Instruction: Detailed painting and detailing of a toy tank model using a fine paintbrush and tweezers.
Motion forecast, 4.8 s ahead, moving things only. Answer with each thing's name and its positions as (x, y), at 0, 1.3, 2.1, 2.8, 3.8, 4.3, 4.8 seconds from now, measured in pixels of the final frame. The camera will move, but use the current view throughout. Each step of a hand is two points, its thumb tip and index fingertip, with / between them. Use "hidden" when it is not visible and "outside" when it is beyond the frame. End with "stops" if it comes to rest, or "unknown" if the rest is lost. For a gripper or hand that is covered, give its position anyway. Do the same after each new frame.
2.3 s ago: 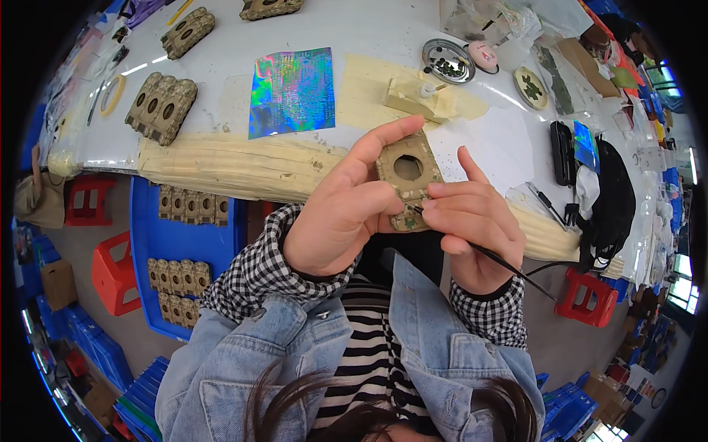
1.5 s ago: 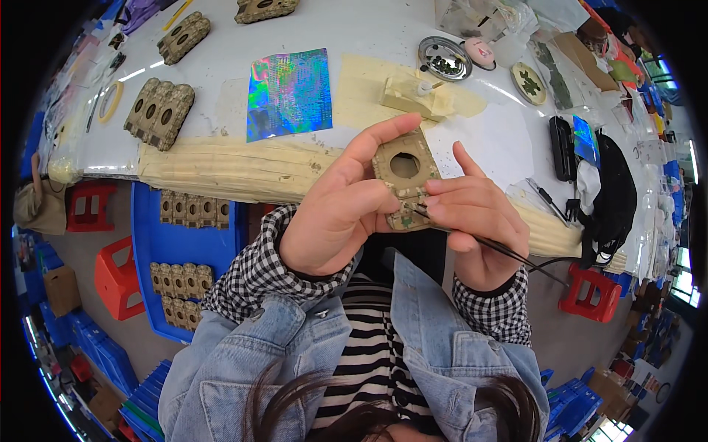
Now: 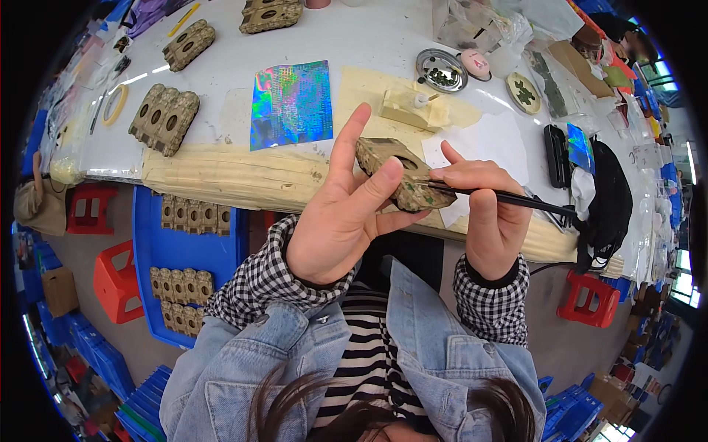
camouflage toy tank hull: (403, 175) (406, 175) (351, 155) (344, 151) stops
black tweezers: (498, 196) (503, 193) (516, 217) (480, 240) (449, 264) stops
metal craft knife: (550, 215) (550, 215) (550, 215) (550, 215) (541, 203) (496, 244) (487, 239)
left hand: (384, 159)/(370, 112) (385, 158)/(375, 113) (339, 163)/(324, 117) (303, 157)/(307, 141) (447, 250)/(450, 283) (442, 249)/(441, 277) unknown
right hand: (484, 193)/(449, 179) (494, 192)/(456, 176) (503, 204)/(487, 191) (468, 247)/(483, 198) (544, 213)/(551, 196) (499, 258)/(500, 230) (493, 260)/(493, 230)

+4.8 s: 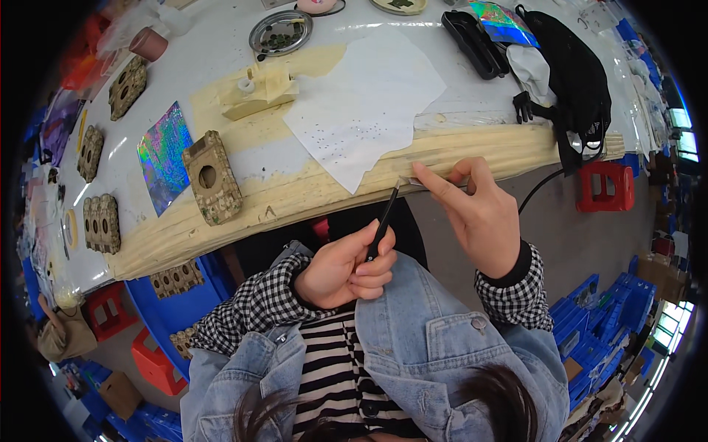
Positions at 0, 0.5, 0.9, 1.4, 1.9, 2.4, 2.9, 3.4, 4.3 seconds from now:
black tweezers: (381, 232) (382, 235) (387, 225) (387, 227) (386, 229) (385, 213) (384, 217) (378, 228) (375, 225)
metal craft knife: (420, 182) (439, 181) (425, 189) (422, 187) (424, 187) (417, 190) (414, 184) (409, 189) (405, 188)

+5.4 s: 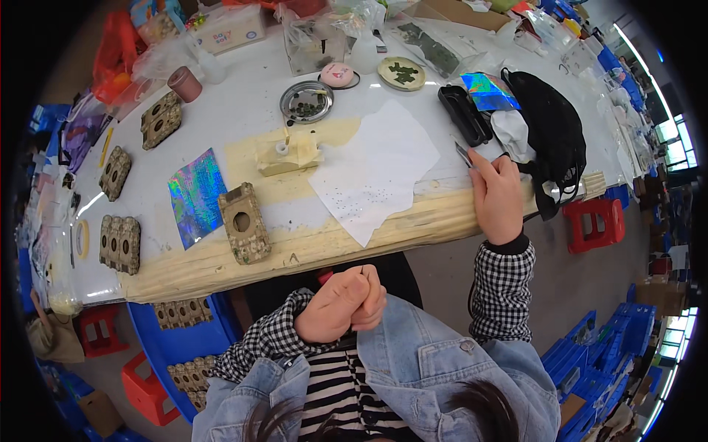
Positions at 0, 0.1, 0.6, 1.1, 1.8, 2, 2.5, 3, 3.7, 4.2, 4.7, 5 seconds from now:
black tweezers: hidden hidden (360, 289) (354, 297) (526, 225) (523, 218) (514, 212) (505, 198) (504, 191) (496, 192) stops
smartphone in red case: hidden hidden hidden hidden hidden hidden hidden hidden (142, 344) (121, 56) (205, 5) (213, 1)
left hand: (357, 278)/(370, 307) (350, 271)/(368, 299) (312, 240)/(338, 257) (275, 252)/(320, 268) (261, 338)/(260, 335) (269, 354)/(266, 352) (276, 356)/(267, 352) (286, 367)/(270, 358) (143, 355)/(141, 315) (117, 51)/(123, 47) outside outside
right hand: (477, 172)/(475, 152) (474, 173)/(475, 153) (381, 287)/(359, 291) (380, 358)/(351, 297) (536, 206)/(520, 197) (528, 197)/(512, 191) (518, 190)/(505, 188) (502, 171)/(491, 174) (501, 171)/(490, 177) (489, 170)/(482, 171) (489, 168)/(481, 170) (501, 171)/(482, 164)

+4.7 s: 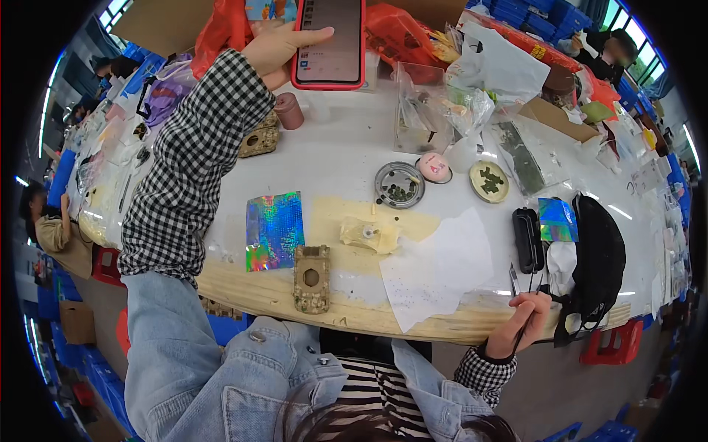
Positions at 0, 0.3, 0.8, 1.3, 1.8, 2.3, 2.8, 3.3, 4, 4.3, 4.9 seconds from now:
black tweezers: (525, 315) (525, 322) (420, 350) (433, 361) (501, 366) (512, 352) (511, 316) (504, 306) (506, 307) (514, 312) (510, 333)
smartphone in red case: (330, 40) (341, 48) (342, 171) (378, 239) (388, 326) (362, 335) (382, 74) (424, 73) (430, 91) stops
left hand: (327, 31)/(330, 32) (326, 34)/(341, 40) (276, 157)/(345, 143) (320, 241)/(374, 212) (332, 333)/(385, 301) (280, 321)/(400, 328) (389, 49)/(396, 60) (430, 72)/(440, 51) (447, 47)/(445, 34) (369, 139)/(396, 104) (281, 256)/(277, 246)
right hand: (527, 300)/(521, 297) (534, 310)/(523, 295) (375, 358)/(400, 342) (377, 387)/(406, 361) (470, 397)/(484, 345) (507, 373)/(494, 346) (507, 296)/(499, 298) (489, 293)/(488, 297) (492, 294)/(492, 295) (502, 293)/(497, 294) (510, 317)/(503, 311)

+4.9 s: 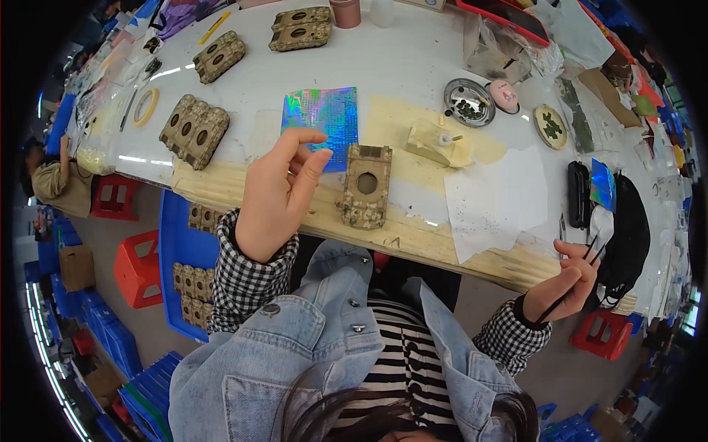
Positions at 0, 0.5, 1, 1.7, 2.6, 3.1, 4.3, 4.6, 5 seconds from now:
camouflage toy tank hull: (366, 187) (366, 187) (364, 186) (355, 238) (383, 203) (377, 201) (350, 198) (327, 179) (332, 180)
black tweezers: (571, 283) (528, 284) (390, 230) (388, 279) (516, 258) (511, 216) (517, 186) (582, 202) (406, 12)
left hand: (328, 156)/(322, 146) (292, 165)/(296, 153) (296, 196)/(303, 188) (323, 240)/(370, 204) (344, 180)/(396, 168) (337, 180)/(388, 167) (306, 175)/(367, 157) (281, 163)/(353, 140) (285, 166)/(345, 135)
right hand: (576, 265)/(564, 259) (497, 268)/(514, 271) (367, 241)/(383, 224) (359, 298)/(379, 281) (504, 233)/(502, 234) (489, 179)/(494, 170) (495, 153)/(502, 140) (563, 136)/(562, 94) (401, 16)/(418, 9)

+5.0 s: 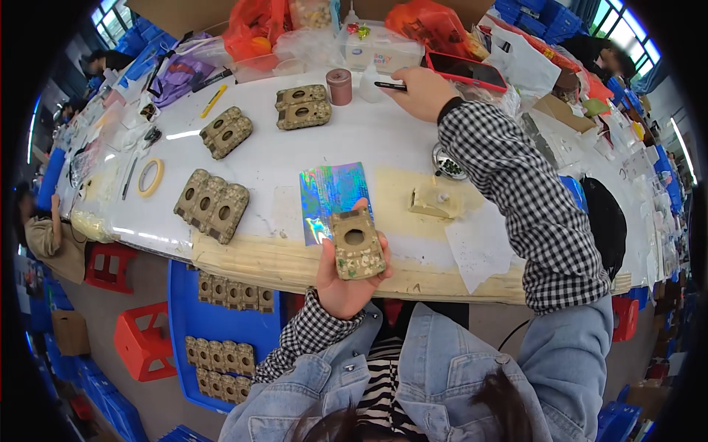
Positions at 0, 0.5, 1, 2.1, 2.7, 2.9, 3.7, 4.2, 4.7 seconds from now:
black tweezers: (391, 85) (375, 63) (555, 111) (510, 228) (510, 226) (511, 227) (477, 116) (397, 93) (437, 85)
translucent glue bottle: (371, 85) (367, 76) (522, 90) (500, 203) (499, 202) (499, 203) (454, 126) (401, 105) (404, 109)
right hand: (388, 90)/(399, 81) (366, 84)/(381, 72) (542, 84)/(516, 91) (504, 213)/(515, 199) (506, 211)/(515, 199) (505, 212)/(516, 199) (452, 138)/(465, 125) (395, 110)/(409, 94) (434, 95)/(440, 90)

